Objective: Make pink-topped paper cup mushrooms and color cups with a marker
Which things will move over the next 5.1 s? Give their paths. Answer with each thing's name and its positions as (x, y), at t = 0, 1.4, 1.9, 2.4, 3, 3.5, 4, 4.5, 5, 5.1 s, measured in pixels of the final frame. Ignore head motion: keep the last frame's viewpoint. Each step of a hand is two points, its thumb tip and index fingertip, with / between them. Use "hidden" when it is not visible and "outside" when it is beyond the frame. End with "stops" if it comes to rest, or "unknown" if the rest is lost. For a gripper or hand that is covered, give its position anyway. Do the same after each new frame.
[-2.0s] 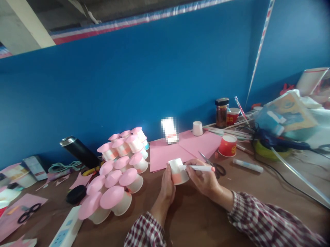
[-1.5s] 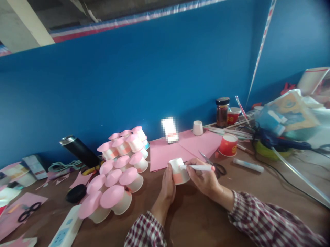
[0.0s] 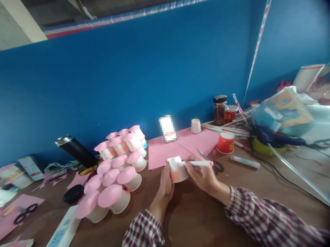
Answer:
white paper cup with orange coloring: (177, 169) (177, 170) (177, 169) (177, 169) (176, 169) (170, 166) (172, 160) stops
white marker with orange end: (197, 163) (197, 165) (197, 165) (197, 164) (199, 160) (193, 168) (193, 165) (191, 166) (192, 163) (195, 161)
left hand: (167, 161)/(178, 160) (167, 161)/(178, 162) (166, 162)/(177, 162) (166, 162)/(176, 160) (165, 162)/(176, 161) (160, 162)/(171, 158) (166, 162)/(173, 157) (165, 161)/(177, 158) (168, 162)/(176, 157) (168, 162)/(175, 157)
right hand: (187, 164)/(186, 164) (186, 166)/(185, 165) (186, 167)/(184, 167) (186, 165)/(185, 166) (189, 160)/(189, 163) (184, 166)/(182, 160) (186, 163)/(183, 157) (186, 164)/(182, 158) (187, 161)/(183, 154) (188, 159)/(185, 152)

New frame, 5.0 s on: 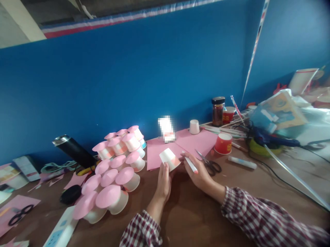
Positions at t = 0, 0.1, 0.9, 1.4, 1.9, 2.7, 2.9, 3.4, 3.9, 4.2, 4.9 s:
white paper cup with orange coloring: (170, 160) (170, 160) (174, 161) (176, 161) stops
left hand: (167, 162)/(174, 157) (167, 162)/(174, 157) (171, 163)/(174, 158) (174, 164)/(175, 158) stops
right hand: (185, 161)/(182, 155) (187, 159)/(183, 152) (187, 162)/(185, 158) (187, 160)/(184, 156) (187, 160)/(183, 159) (185, 161)/(182, 161) (185, 161)/(183, 163) (185, 161)/(182, 162) stops

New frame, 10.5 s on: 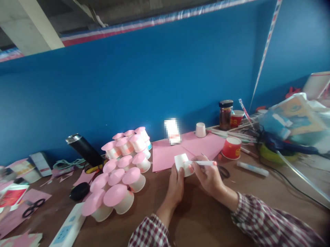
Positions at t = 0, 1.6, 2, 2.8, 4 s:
white paper cup with orange coloring: (184, 165) (179, 163) (173, 163) (170, 160) hidden
white marker with orange end: (202, 163) (204, 163) (200, 168) (195, 166) (194, 167)
left hand: (182, 167)/(184, 162) (173, 165)/(179, 162) (166, 161)/(178, 161) (163, 162)/(177, 160) unknown
right hand: (193, 163)/(192, 165) (197, 162)/(193, 158) (193, 166)/(190, 162) (186, 170)/(186, 161) (185, 169)/(185, 162)

